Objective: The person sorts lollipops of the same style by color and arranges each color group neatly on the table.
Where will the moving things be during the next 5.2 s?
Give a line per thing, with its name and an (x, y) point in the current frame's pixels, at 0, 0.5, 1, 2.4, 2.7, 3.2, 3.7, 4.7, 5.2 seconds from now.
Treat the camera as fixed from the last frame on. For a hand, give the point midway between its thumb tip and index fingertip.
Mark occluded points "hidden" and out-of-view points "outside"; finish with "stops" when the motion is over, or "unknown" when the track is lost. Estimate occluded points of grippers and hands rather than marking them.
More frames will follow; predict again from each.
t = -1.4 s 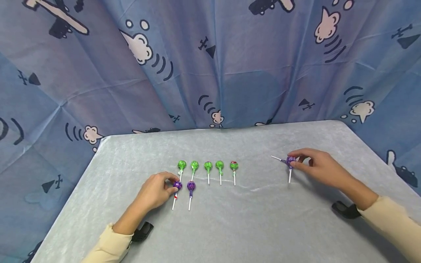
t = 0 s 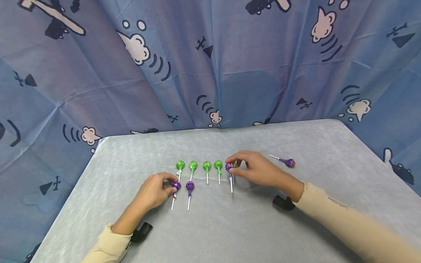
purple lollipop with white stick: (230, 172) (213, 179) (208, 187) (204, 192) stops
right hand: (235, 167) (217, 174) (213, 182) (218, 183) (237, 173) (281, 162) (297, 160) stops

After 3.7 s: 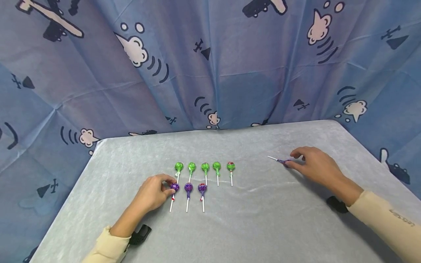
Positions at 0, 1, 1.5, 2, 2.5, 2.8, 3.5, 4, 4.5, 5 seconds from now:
purple lollipop with white stick: (283, 162) (284, 165) (286, 169) (287, 168) (285, 170) (283, 170) (274, 171) (262, 171) (247, 173) (229, 182)
right hand: (294, 161) (294, 164) (294, 162) (293, 163) (290, 164) (289, 165) (281, 165) (268, 165) (254, 167) (236, 177)

